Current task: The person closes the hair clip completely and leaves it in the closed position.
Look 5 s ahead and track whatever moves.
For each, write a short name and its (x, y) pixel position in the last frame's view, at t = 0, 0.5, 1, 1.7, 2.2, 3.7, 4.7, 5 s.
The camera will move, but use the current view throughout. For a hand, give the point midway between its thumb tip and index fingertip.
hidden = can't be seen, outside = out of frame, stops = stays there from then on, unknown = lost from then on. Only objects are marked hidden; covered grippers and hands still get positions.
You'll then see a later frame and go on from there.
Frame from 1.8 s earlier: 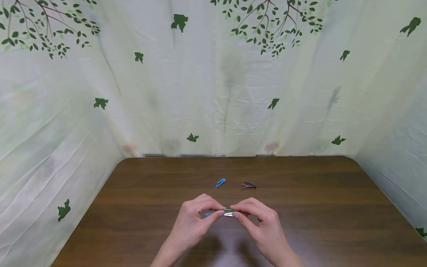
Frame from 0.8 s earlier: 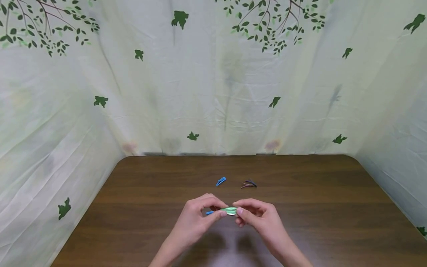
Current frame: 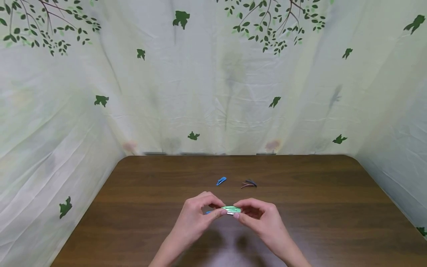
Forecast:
green snap hair clip: (232, 209) (235, 210) (237, 211) (244, 212) (248, 212) (252, 210) stops
left hand: (221, 211) (223, 212) (225, 213) (232, 214) (234, 213) (239, 211) stops
right hand: (228, 211) (232, 211) (233, 212) (240, 215) (243, 214) (248, 211) stops

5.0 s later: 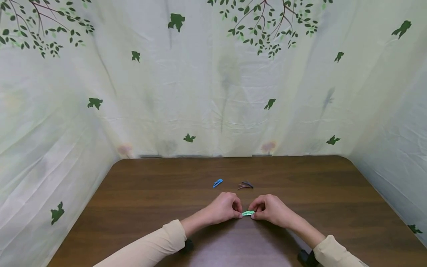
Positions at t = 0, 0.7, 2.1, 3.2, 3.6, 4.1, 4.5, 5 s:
pink snap hair clip: (245, 185) (245, 185) (244, 186) (245, 188) (244, 189) (241, 186) (239, 190) (237, 200)
left hand: (235, 215) (230, 199) (230, 191) (228, 191) (224, 190) (220, 191) (216, 195) (212, 206)
right hand: (244, 214) (246, 202) (243, 188) (240, 187) (239, 188) (238, 187) (237, 190) (235, 201)

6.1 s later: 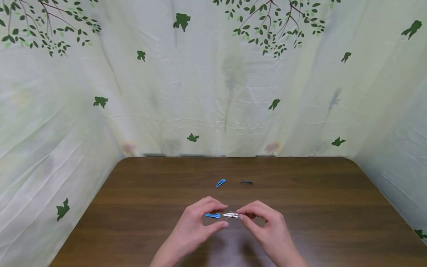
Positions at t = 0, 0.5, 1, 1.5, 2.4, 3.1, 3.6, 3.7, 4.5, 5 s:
pink snap hair clip: (234, 214) (230, 216) (230, 218) (230, 226) (230, 220) (222, 224) (216, 225) (215, 226) stops
left hand: (223, 217) (222, 218) (220, 221) (218, 225) (220, 221) (211, 226) (205, 226) (204, 227) (201, 231) (201, 229)
right hand: (232, 215) (230, 218) (230, 220) (230, 225) (227, 221) (217, 227) (212, 229) stops

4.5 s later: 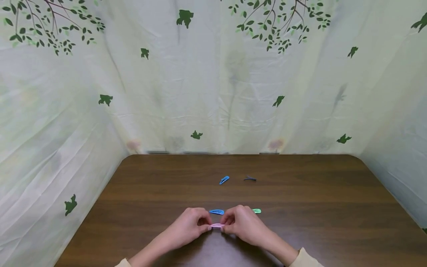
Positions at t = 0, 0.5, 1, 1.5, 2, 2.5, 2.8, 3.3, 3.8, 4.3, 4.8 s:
left hand: (205, 227) (205, 225) (205, 227) (201, 208) (205, 191) (207, 192) (207, 189) (211, 184) stops
right hand: (215, 228) (215, 226) (215, 228) (220, 214) (223, 196) (225, 187) (222, 183) (223, 178) (220, 178) (220, 181) (222, 183)

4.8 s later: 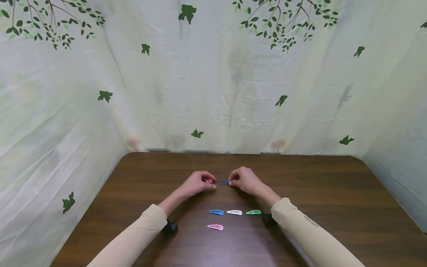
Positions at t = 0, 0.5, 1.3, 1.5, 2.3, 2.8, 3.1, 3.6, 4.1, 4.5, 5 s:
blue snap hair clip: (226, 182) (228, 182) (233, 181) (234, 181) (236, 189) (236, 199) (236, 203) (231, 210) (231, 212) stops
left hand: (210, 184) (208, 184) (210, 183) (211, 182) (213, 190) (216, 201) (217, 204) (219, 209) (221, 215) stops
right hand: (222, 183) (225, 183) (230, 183) (231, 182) (234, 191) (234, 200) (235, 205) (230, 213) (229, 215) stops

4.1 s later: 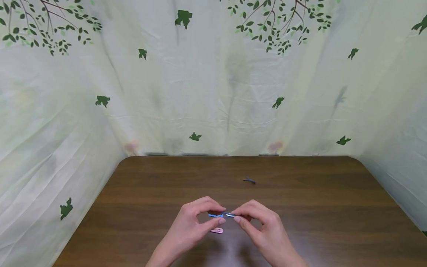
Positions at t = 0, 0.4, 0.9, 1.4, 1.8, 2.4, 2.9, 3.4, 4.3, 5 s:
blue snap hair clip: (229, 215) (228, 215) (228, 217) (228, 215) (229, 215) (228, 217) (230, 217) (232, 217) (234, 219) (236, 222)
right hand: (227, 217) (226, 217) (227, 218) (226, 216) (227, 216) (226, 220) (226, 218) (225, 219) (230, 221) (233, 224)

